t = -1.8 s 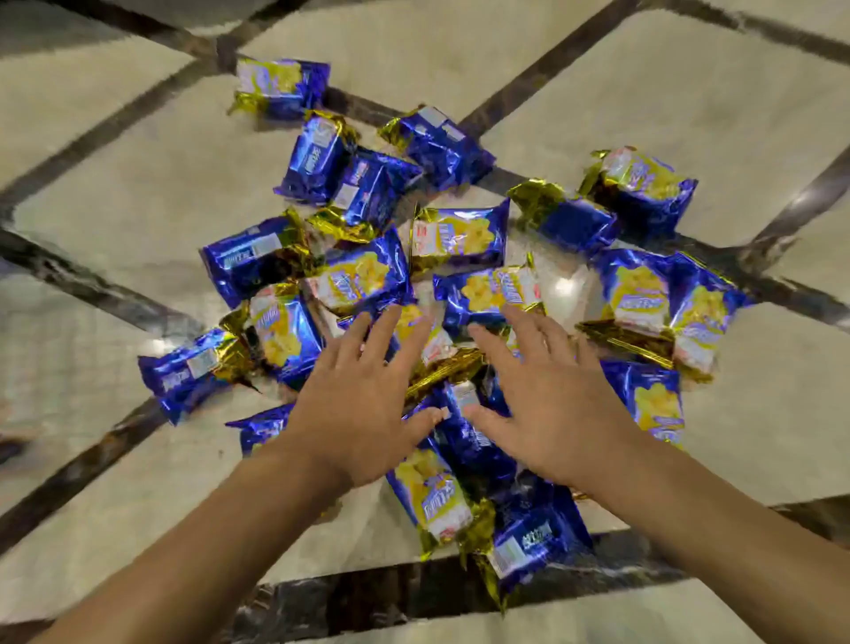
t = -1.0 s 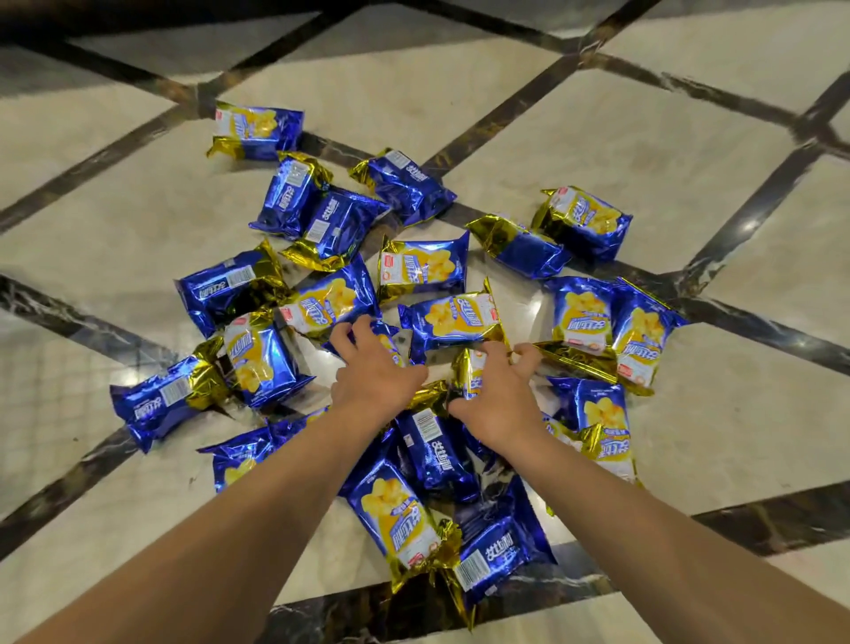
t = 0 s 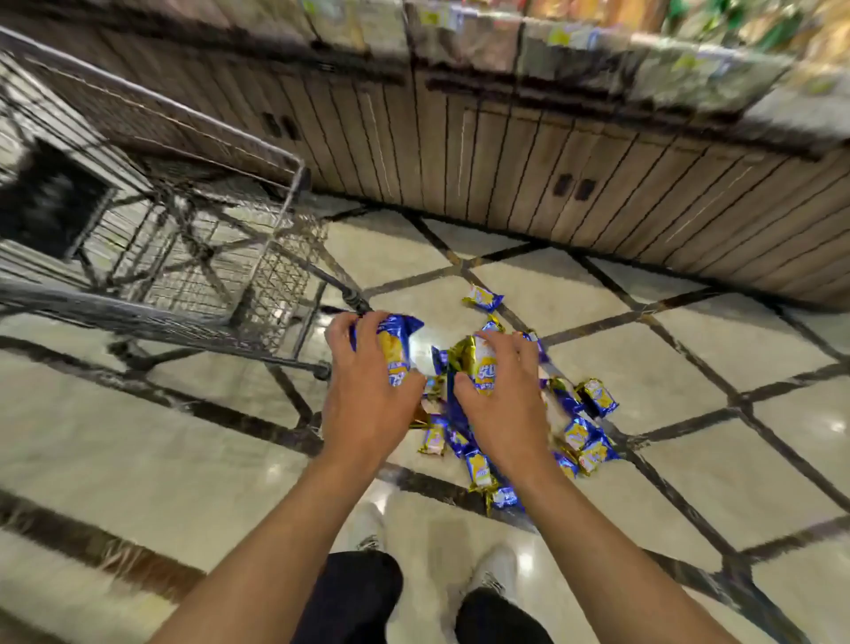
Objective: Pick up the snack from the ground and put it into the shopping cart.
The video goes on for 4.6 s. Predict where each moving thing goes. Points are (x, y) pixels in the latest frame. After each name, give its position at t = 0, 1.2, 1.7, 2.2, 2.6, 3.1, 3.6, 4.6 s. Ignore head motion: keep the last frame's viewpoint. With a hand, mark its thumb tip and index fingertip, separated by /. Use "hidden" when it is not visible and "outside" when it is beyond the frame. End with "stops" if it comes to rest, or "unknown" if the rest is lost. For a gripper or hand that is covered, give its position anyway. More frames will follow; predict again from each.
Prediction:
blue and gold snack packet: (389, 349) (139, 205) (238, 257) (225, 249) (226, 255) (226, 263) stops
blue and gold snack packet: (477, 370) (215, 230) (284, 274) (261, 259) (258, 265) (253, 273) stops
left hand: (415, 375)/(389, 317) (128, 194)/(114, 162) (229, 257)/(224, 228) (209, 228)/(207, 209) (128, 115)/(135, 76) (324, 238)/(336, 178) (460, 379)/(459, 343) (435, 454)/(450, 420)
right hand: (461, 374)/(478, 333) (163, 200)/(189, 176) (245, 256)/(267, 238) (224, 234)/(249, 221) (167, 152)/(200, 132) (381, 272)/(439, 251) (504, 401)/(536, 385) (444, 442)/(460, 410)

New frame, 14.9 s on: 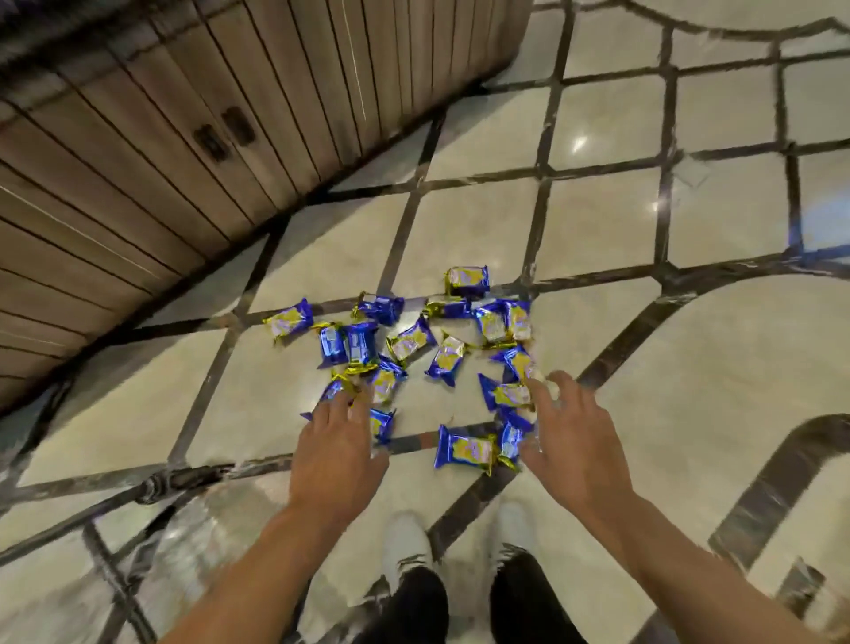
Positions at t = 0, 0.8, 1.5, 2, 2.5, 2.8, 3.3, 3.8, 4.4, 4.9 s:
blue and gold snack packet: (376, 424) (363, 416) (364, 410) outside hidden hidden outside outside outside outside
blue and gold snack packet: (506, 394) (486, 400) (441, 392) (276, 376) hidden outside outside outside outside outside
left hand: (382, 457)/(366, 393) (380, 439)/(390, 411) (383, 447)/(396, 424) (96, 562)/(139, 495) unknown
right hand: (522, 452)/(533, 386) (492, 413)/(484, 381) (443, 411)/(438, 380) (276, 437)/(261, 329) unknown

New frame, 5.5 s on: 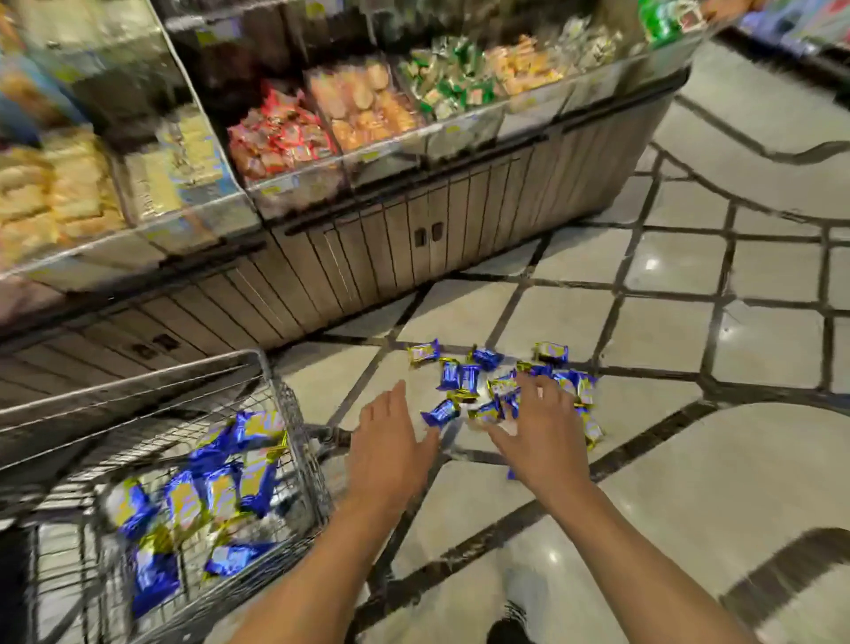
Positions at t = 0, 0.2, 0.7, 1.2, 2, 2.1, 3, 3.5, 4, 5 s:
blue and gold snack packet: (444, 412) (444, 412) (444, 412) (450, 409) (428, 353) (415, 334) (56, 538) (153, 520) (216, 537) hidden
blue and gold snack packet: (486, 413) (486, 413) (486, 413) (483, 420) (479, 349) (470, 330) (169, 474) (217, 479) (262, 515) (282, 515)
left hand: (437, 420)/(399, 375) (489, 409)/(455, 360) (478, 403)/(464, 373) (460, 420)/(451, 396) (437, 364)/(426, 340) (428, 348)/(411, 319) (70, 569)/(2, 542) (146, 536)/(117, 498) (207, 540)/(195, 508) (163, 465)/(138, 425)
right hand: (487, 421)/(518, 378) (570, 424)/(596, 379) (525, 418)/(530, 388) (500, 429)/(481, 409) (488, 369)/(483, 338) (482, 353)/(477, 317) (189, 502)/(174, 447) (225, 503)/(229, 453) (275, 528)/(266, 493) (187, 455)/(196, 407)

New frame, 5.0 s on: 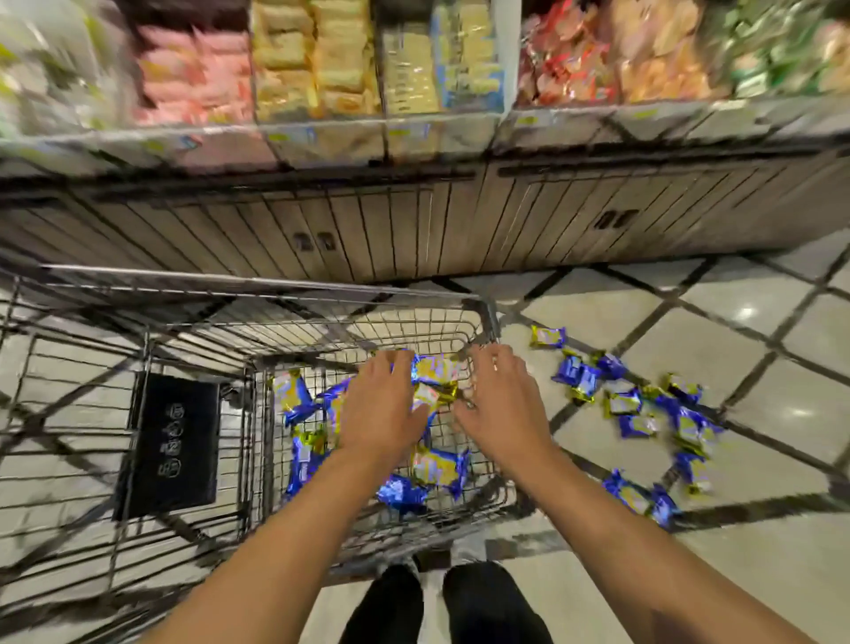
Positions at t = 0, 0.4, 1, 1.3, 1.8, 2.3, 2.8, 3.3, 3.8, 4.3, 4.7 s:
blue and gold snack packet: (587, 381) (587, 381) (587, 381) (587, 381) (589, 380) (601, 388) (721, 348) (679, 354) (402, 447) (294, 405) (300, 378)
blue and gold snack packet: (639, 425) (639, 425) (639, 425) (639, 425) (633, 430) (637, 418) (778, 374) (774, 331) (527, 401) (386, 386) (379, 373)
left hand: (429, 403)/(409, 351) (640, 394)/(641, 328) (705, 420)/(705, 381) (631, 414)/(633, 385) (599, 394)/(599, 379) (608, 400)/(611, 386) (744, 377)/(745, 352) (739, 389)/(722, 345) (440, 491)/(401, 437) (320, 429)/(290, 383) (308, 395)/(291, 356)
right hand: (457, 403)/(470, 355) (704, 410)/(731, 355) (751, 449)/(768, 419) (669, 435)/(676, 408) (642, 441)/(642, 422) (636, 428)/(645, 414) (775, 394)/(794, 349) (789, 355)/(792, 288) (536, 435)/(528, 368) (389, 414)/(383, 353) (372, 390)/(380, 347)

